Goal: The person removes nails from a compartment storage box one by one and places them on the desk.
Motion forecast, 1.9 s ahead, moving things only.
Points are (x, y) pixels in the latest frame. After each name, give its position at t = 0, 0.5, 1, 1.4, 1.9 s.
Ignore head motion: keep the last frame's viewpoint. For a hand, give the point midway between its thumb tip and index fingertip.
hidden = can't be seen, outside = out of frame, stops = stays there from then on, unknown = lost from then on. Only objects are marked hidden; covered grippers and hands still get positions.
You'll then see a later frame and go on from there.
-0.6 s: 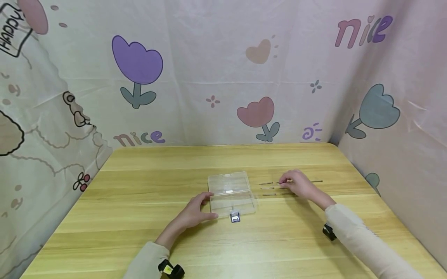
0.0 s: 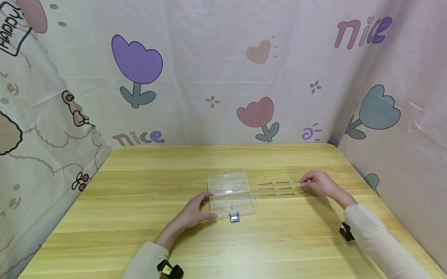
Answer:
small silver nail: (299, 184) (310, 186) stops
right hand: (298, 186) (310, 187) stops

